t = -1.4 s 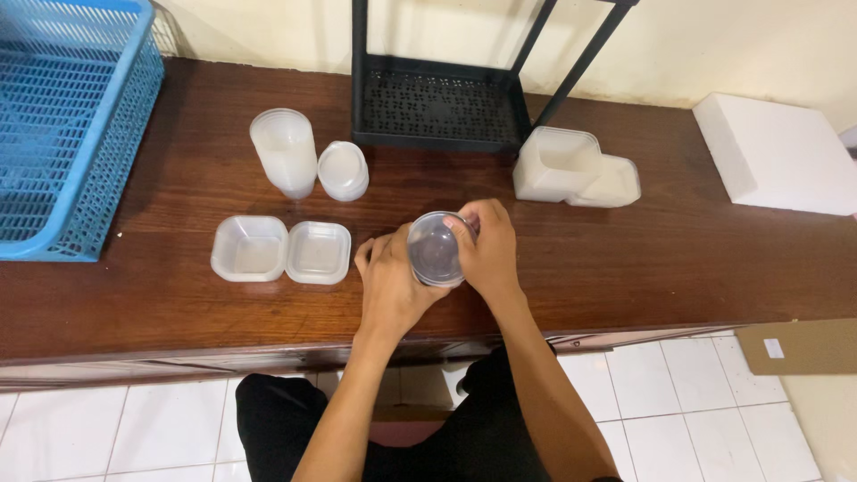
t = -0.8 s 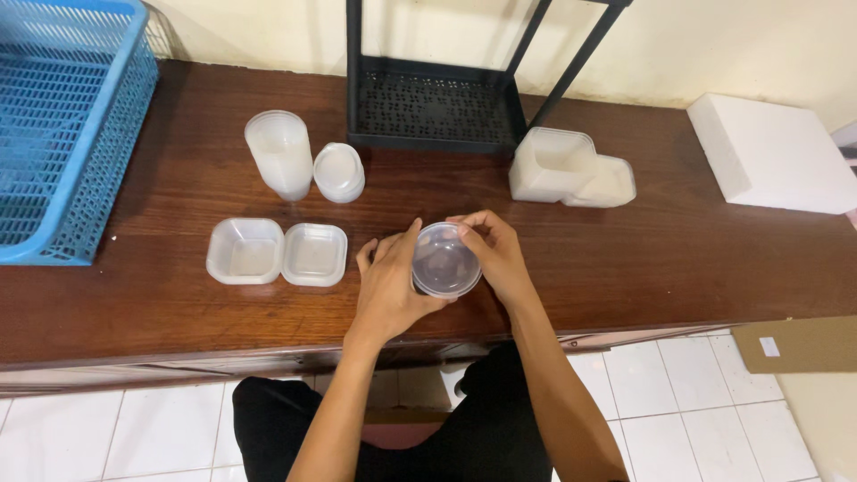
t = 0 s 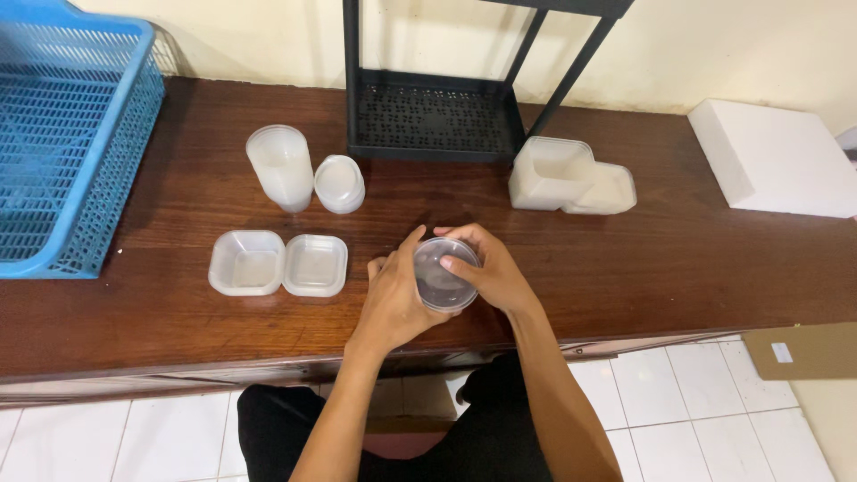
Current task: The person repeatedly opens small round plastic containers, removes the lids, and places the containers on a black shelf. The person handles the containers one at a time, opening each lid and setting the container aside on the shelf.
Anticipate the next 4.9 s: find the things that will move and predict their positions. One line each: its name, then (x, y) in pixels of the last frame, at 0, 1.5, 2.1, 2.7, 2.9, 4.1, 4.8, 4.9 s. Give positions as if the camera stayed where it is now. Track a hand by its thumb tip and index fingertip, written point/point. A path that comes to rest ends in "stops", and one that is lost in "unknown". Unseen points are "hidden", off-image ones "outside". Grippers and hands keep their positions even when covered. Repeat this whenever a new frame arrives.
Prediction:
left hand: (459, 313)/(421, 228) (462, 301)/(417, 230) (467, 295)/(419, 236) (471, 309)/(420, 224) (467, 317)/(420, 217) (463, 307)/(416, 229) stops
right hand: (444, 260)/(443, 241) (448, 245)/(440, 231) (452, 242)/(444, 225) (464, 235)/(458, 212) (458, 239)/(448, 221) stops

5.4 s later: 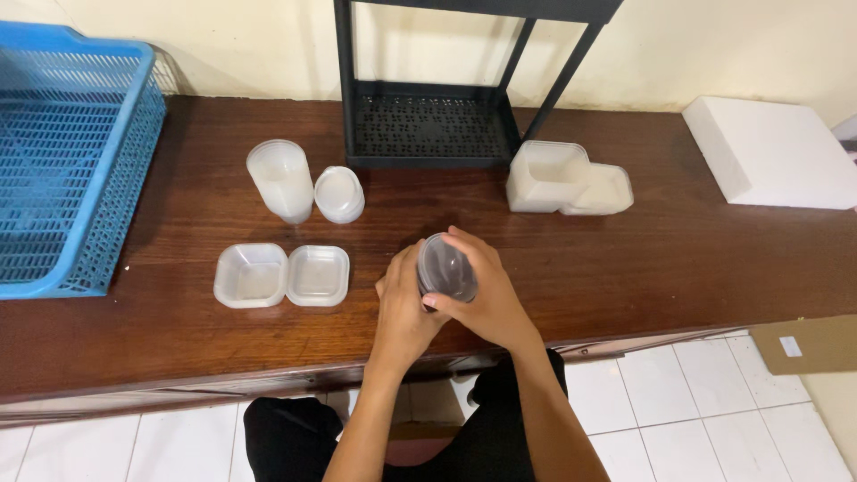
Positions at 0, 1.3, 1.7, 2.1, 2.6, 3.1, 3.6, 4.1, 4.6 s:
clear round plastic container: (445, 274) (447, 274) (441, 269) (462, 270) (557, 267) (557, 256) stops
clear round plastic lid: (449, 269) (494, 265) (501, 270) (520, 271) (610, 268) stops
left hand: (454, 304)/(425, 241) (467, 312)/(415, 232) (447, 307)/(417, 233) (483, 306)/(448, 230) (584, 300)/(558, 222) (586, 298)/(553, 220) (459, 297)/(448, 275) (430, 246)/(423, 246) (451, 88)/(447, 97)
right hand: (426, 301)/(441, 236) (490, 298)/(503, 261) (483, 305)/(518, 267) (516, 300)/(540, 274) (612, 292)/(633, 274) (616, 293)/(645, 273) (474, 308)/(477, 290) (430, 251)/(429, 242) (455, 115)/(454, 101)

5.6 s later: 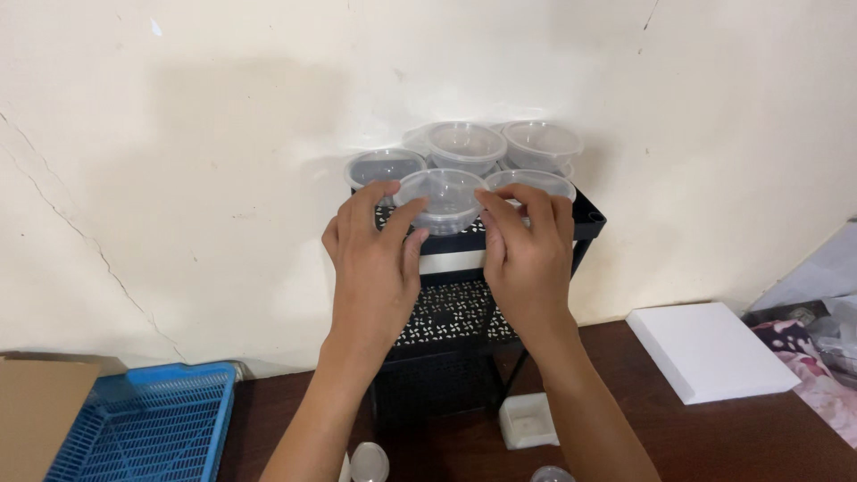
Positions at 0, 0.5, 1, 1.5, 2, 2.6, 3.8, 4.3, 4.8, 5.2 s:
clear round plastic container: (442, 205) (444, 201) (465, 250) (489, 388) (476, 475) outside outside outside outside outside
clear round plastic lid: (442, 191) (443, 189) (464, 244) (487, 386) (475, 475) outside outside outside outside outside
left hand: (422, 235)/(424, 203) (412, 219)/(422, 201) (425, 300)/(438, 280) (452, 436)/(462, 425) outside outside outside outside outside outside
right hand: (486, 215)/(479, 191) (484, 210)/(478, 192) (510, 275)/(504, 263) (522, 428)/(519, 421) outside outside outside outside outside outside

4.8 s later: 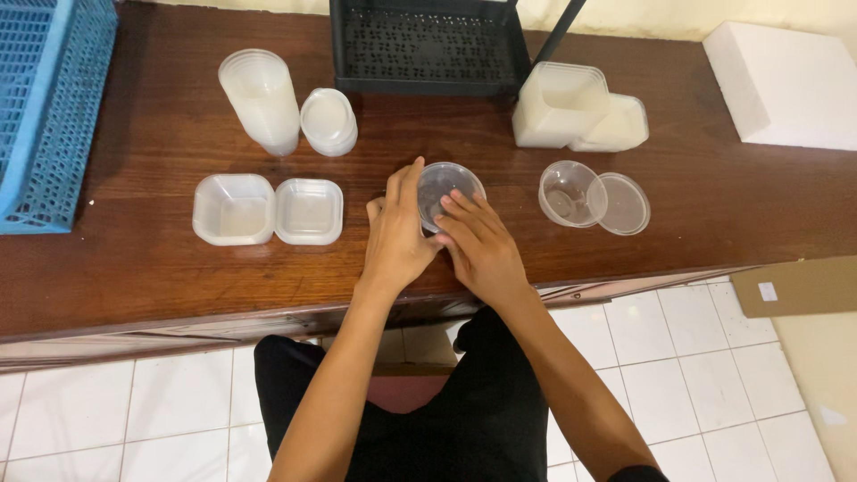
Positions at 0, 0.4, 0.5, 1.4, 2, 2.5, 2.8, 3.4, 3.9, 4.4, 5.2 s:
left hand: (445, 244)/(418, 163) (439, 242)/(425, 162) (442, 242)/(423, 168) (446, 248)/(421, 168) (440, 242)/(423, 171) (444, 238)/(413, 154) (443, 237)/(418, 166) (438, 239)/(415, 149) (434, 233)/(420, 168) (431, 232)/(423, 168) (436, 239)/(424, 162)

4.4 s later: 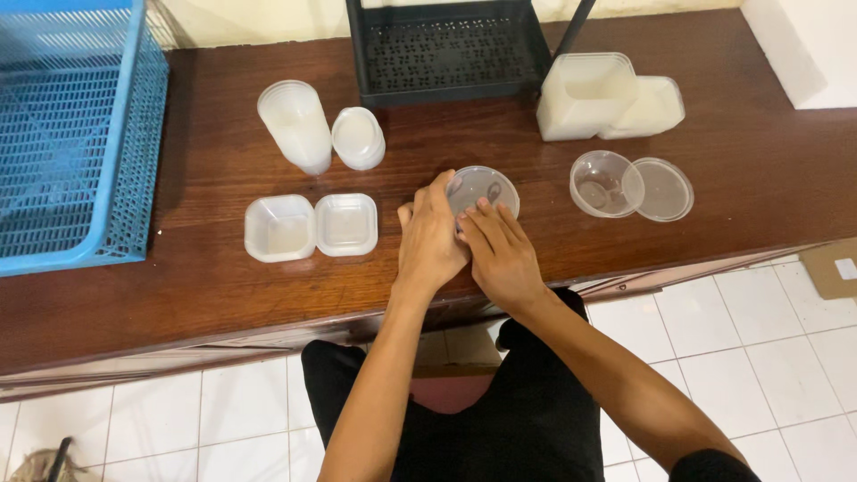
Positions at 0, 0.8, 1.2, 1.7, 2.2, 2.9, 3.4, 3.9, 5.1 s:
left hand: (461, 233)/(449, 171) (467, 240)/(449, 165) (470, 236)/(445, 172) (466, 236)/(457, 168) (478, 236)/(451, 168) (479, 238)/(476, 221) (478, 245)/(476, 231) (482, 241)/(477, 230) (490, 232)/(475, 224)
right hand: (465, 234)/(463, 217) (476, 238)/(461, 218) (474, 239)/(465, 221) (467, 236)/(467, 212) (462, 247)/(487, 188) (469, 244)/(490, 180) (465, 247)/(489, 184) (465, 249)/(496, 169) (474, 244)/(498, 174)

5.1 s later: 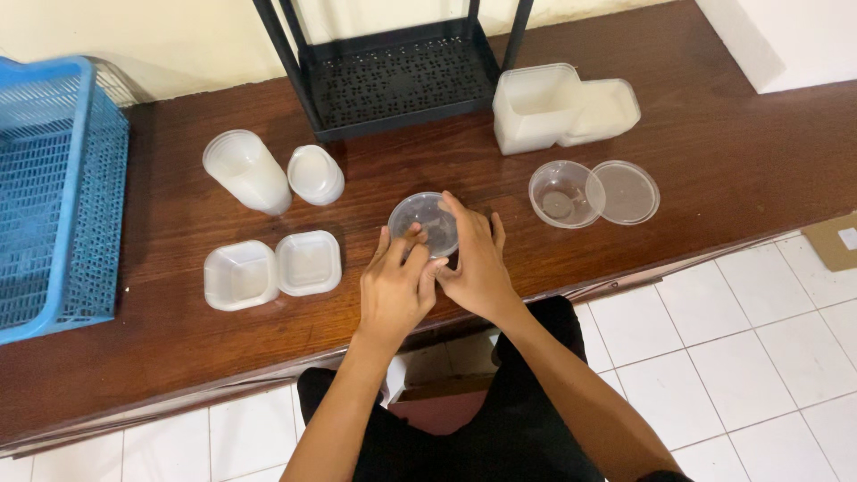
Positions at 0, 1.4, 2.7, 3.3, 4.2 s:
clear round plastic container: (424, 228) (428, 225) (435, 236) stops
left hand: (442, 257)/(428, 250) (456, 248)/(429, 246) (421, 275)/(408, 236) (447, 275)/(399, 194) (459, 272)/(394, 198)
right hand: (435, 268)/(448, 197) (428, 264)/(455, 195) (439, 283)/(440, 196) (431, 283)/(430, 246) (440, 278)/(437, 242)

